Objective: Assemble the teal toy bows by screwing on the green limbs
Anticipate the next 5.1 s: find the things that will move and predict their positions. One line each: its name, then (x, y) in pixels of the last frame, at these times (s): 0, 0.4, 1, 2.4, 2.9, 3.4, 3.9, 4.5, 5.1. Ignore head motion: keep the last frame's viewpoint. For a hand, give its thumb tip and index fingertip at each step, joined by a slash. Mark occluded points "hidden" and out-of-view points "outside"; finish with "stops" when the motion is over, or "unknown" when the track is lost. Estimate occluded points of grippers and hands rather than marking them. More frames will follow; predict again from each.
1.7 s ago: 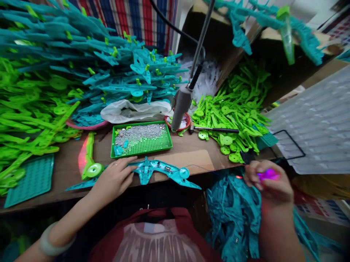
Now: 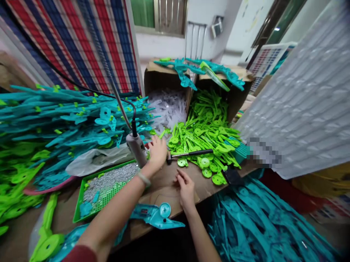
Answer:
green plastic bow limb: (162, 135) (162, 138) (127, 249) outside (125, 246) outside (77, 231) (116, 240) (121, 242)
left hand: (169, 147)/(169, 143) (165, 143)/(164, 145) (132, 244)/(148, 229) outside (133, 241)/(132, 245) outside (78, 228)/(91, 226) (120, 248)/outside (128, 242)/(126, 258)
right hand: (176, 175)/(176, 170) (174, 176)/(174, 173) (146, 196)/(141, 198) (132, 261)/(133, 260) (148, 226)/(150, 218) (148, 207)/(151, 209) (140, 240)/(135, 234) (121, 243)/(123, 240) (134, 221)/(133, 224)

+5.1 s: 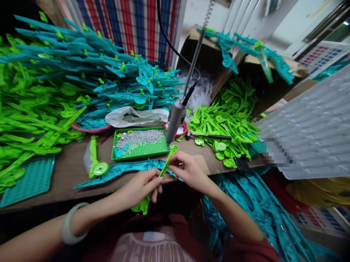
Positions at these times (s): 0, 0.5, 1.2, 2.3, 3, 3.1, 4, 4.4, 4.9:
green plastic bow limb: (160, 177) (163, 169) (169, 165) (172, 173) (171, 173) stops
left hand: (165, 178)/(161, 188) (168, 173)/(165, 179) (166, 170)/(163, 177) (165, 180)/(164, 179) (162, 180)/(164, 180) (164, 180)/(164, 180) (163, 182)/(164, 189) (162, 181)/(162, 180) (162, 183)/(162, 181)
right hand: (169, 167)/(169, 168) (171, 167)/(172, 170) (171, 166)/(169, 165) (175, 176)/(169, 174) (173, 177)/(167, 178) (173, 176)/(168, 177) (171, 179)/(166, 178) (171, 179)/(166, 178) (173, 175)/(170, 178)

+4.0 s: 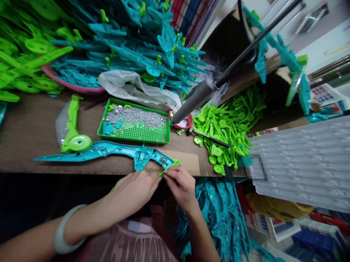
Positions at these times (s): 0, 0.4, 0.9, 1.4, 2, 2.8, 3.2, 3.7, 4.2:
green plastic bow limb: (165, 172) (165, 169) (165, 169) (165, 169) (165, 169) (208, 163) (202, 160) (193, 163) (192, 163)
left hand: (156, 176)/(153, 182) (155, 175)/(154, 172) (155, 177)/(153, 172) (155, 178)/(154, 173) (158, 178)/(154, 180) (185, 164)/(185, 139) (188, 176)/(187, 177) (181, 175)/(180, 175) (178, 175)/(180, 174)
right hand: (167, 176)/(163, 174) (167, 176)/(163, 174) (172, 173)/(167, 175) (170, 171)/(167, 173) (169, 172)/(167, 171) (210, 170)/(213, 165) (220, 150)/(216, 152) (202, 150)/(200, 154) (200, 150)/(199, 154)

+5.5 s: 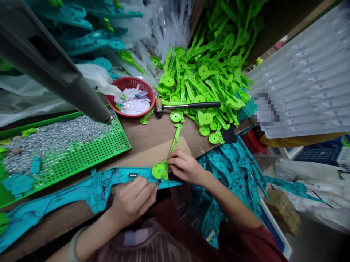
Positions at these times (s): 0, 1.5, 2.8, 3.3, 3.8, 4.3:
left hand: (155, 186)/(156, 188) (143, 172)/(143, 175) (132, 189)/(143, 179) (140, 186)/(149, 176) (139, 185)/(149, 177) (141, 193)/(151, 182)
right hand: (171, 167)/(164, 167) (155, 179)/(155, 180) (151, 72)/(155, 78) (135, 77)/(142, 80) (145, 73)/(139, 72) (177, 166)/(167, 156)

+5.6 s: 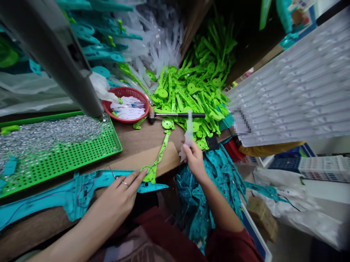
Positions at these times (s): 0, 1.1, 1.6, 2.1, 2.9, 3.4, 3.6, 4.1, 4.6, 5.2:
clear plastic blade insert: (189, 135) (166, 157) (176, 139) stops
left hand: (128, 192)/(140, 182) (127, 191)/(142, 182) (126, 192)/(141, 183) (130, 192)/(140, 189) (149, 185)/(154, 171) (154, 174)/(152, 171) (154, 175)/(152, 169) (155, 175)/(152, 168) (155, 175)/(152, 170) (153, 175)/(153, 173)
right hand: (183, 145)/(181, 146) (167, 166)/(163, 168) (155, 167)/(149, 166) (158, 160)/(156, 158) (161, 155)/(160, 156) (162, 160)/(157, 159) stops

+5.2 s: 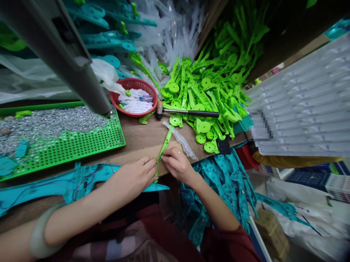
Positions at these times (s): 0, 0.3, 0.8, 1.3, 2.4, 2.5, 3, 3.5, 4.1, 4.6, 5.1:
clear plastic blade insert: (182, 140) (182, 140) (182, 140) (182, 140) (179, 135) (179, 137) (205, 147) (167, 153) (165, 159) stops
left hand: (154, 175)/(154, 172) (152, 176)/(153, 173) (156, 175)/(155, 169) (157, 176)/(156, 169) (159, 180)/(156, 169) (157, 183)/(156, 167) (131, 189)/(146, 179) (140, 191)/(146, 176) (138, 193)/(146, 177) unknown
right hand: (165, 162)/(159, 161) (166, 165)/(160, 159) (163, 159)/(160, 160) (163, 158)/(160, 156) (185, 143)/(184, 136) (185, 143)/(184, 138) (198, 149)/(192, 152) (163, 155)/(165, 156) (180, 122)/(177, 120) unknown

